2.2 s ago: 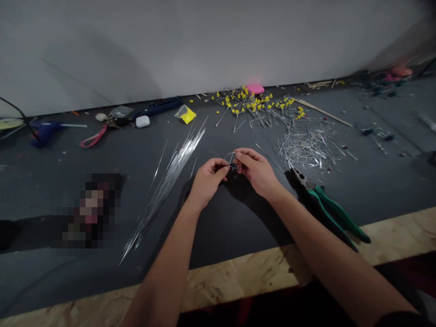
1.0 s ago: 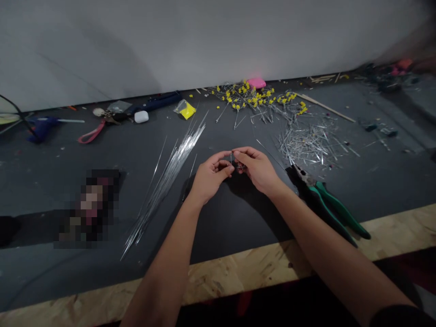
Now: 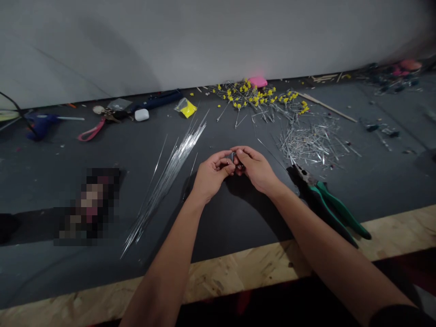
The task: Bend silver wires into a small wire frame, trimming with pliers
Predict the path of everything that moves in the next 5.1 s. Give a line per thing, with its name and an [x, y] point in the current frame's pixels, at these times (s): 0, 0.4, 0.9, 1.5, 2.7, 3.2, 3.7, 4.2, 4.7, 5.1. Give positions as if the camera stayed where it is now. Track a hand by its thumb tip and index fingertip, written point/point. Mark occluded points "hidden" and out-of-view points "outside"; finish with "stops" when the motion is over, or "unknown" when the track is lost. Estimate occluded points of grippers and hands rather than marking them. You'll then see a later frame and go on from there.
left hand: [236, 167]/[233, 153] [232, 165]/[232, 151] [229, 162]/[228, 153] [227, 159]/[224, 152] [222, 157]/[220, 151] [225, 157]/[224, 150] [224, 156]/[226, 148] [223, 157]/[225, 151] [223, 158]/[225, 154] [224, 159]/[224, 155]
right hand: [237, 151]/[231, 152] [236, 152]/[232, 152] [234, 157]/[231, 155] stops

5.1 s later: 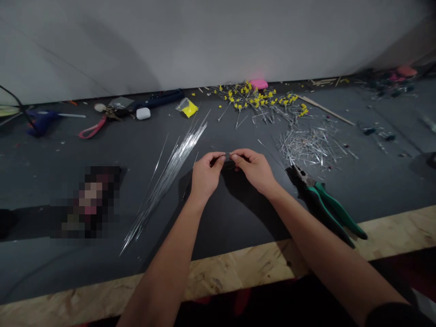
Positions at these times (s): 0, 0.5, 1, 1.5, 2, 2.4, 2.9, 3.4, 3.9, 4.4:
left hand: [224, 158]/[225, 155] [224, 159]/[226, 153] [224, 158]/[225, 152] [226, 159]/[225, 155] [233, 165]/[232, 150] [233, 166]/[233, 152] [234, 168]/[234, 153] [233, 166]/[232, 152] [230, 163]/[231, 153] [232, 161]/[227, 153]
right hand: [233, 157]/[229, 156] [234, 156]/[229, 155] [234, 155]/[229, 153] [236, 153]/[232, 152] [236, 153]/[233, 150] [240, 152]/[241, 153] [239, 153]/[240, 154] [238, 152]/[238, 153] [233, 154]/[230, 152] [237, 152]/[234, 151]

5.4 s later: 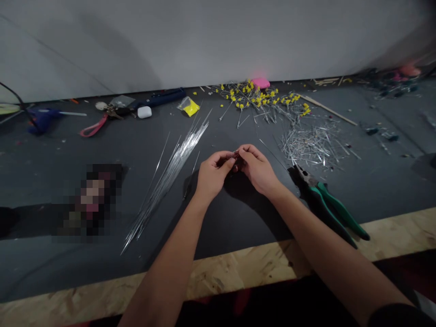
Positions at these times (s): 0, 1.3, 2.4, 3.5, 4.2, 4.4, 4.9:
left hand: [235, 160]/[235, 155] [230, 158]/[227, 152] [236, 161]/[228, 157] [234, 160]/[226, 155] [225, 154]/[225, 149] stops
right hand: [240, 149]/[239, 154] [237, 154]/[234, 155] [236, 154]/[235, 155] [235, 154]/[232, 157] stops

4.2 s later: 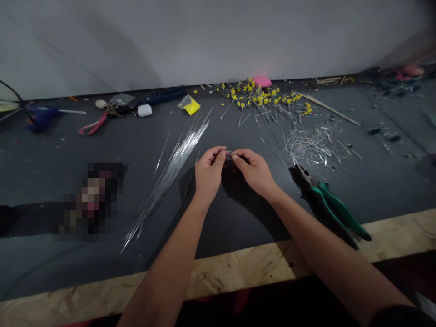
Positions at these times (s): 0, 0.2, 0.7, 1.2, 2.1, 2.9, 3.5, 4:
left hand: [226, 152]/[226, 148] [225, 153]/[225, 149] [228, 154]/[225, 148] [228, 153]/[223, 147] [227, 154]/[225, 150] [229, 154]/[226, 156] [226, 155]/[224, 158] [222, 156]/[219, 155]

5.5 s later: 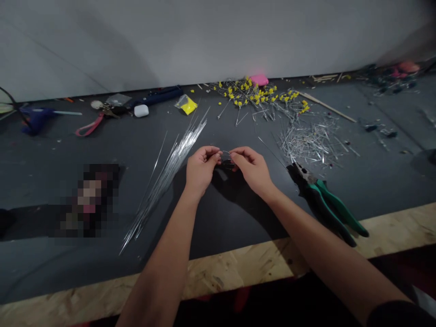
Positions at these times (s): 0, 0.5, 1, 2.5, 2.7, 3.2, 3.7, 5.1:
left hand: [221, 155]/[219, 150] [221, 153]/[217, 149] [223, 156]/[220, 150] [225, 165]/[228, 166] [224, 164]/[226, 165] [224, 167]/[222, 171] [223, 163]/[224, 166] [226, 157]/[227, 152]
right hand: [231, 154]/[228, 155] [233, 153]/[232, 147] [236, 151]/[233, 150] [237, 151]/[237, 148] [236, 152]/[236, 149] [230, 157]/[230, 155] [235, 153]/[235, 151] [230, 158]/[229, 153]

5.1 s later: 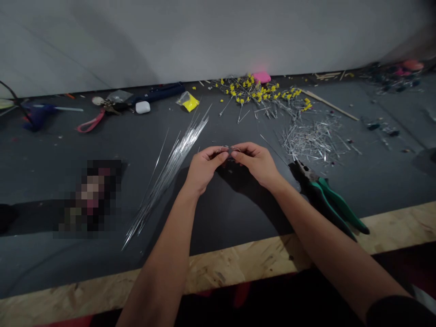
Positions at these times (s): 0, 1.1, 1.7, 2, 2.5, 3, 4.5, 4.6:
left hand: [228, 154]/[229, 149] [228, 152]/[229, 154] [232, 156]/[232, 152] [231, 155]/[232, 154] [204, 142]/[205, 135] [187, 185]/[192, 172] [254, 249]/[258, 242] [254, 247]/[257, 240]
right hand: [233, 154]/[231, 150] [234, 153]/[231, 151] [235, 151]/[233, 150] [235, 152]/[233, 151] [232, 156]/[228, 154] [244, 155]/[235, 151] [260, 216]/[253, 214] [260, 217]/[253, 214]

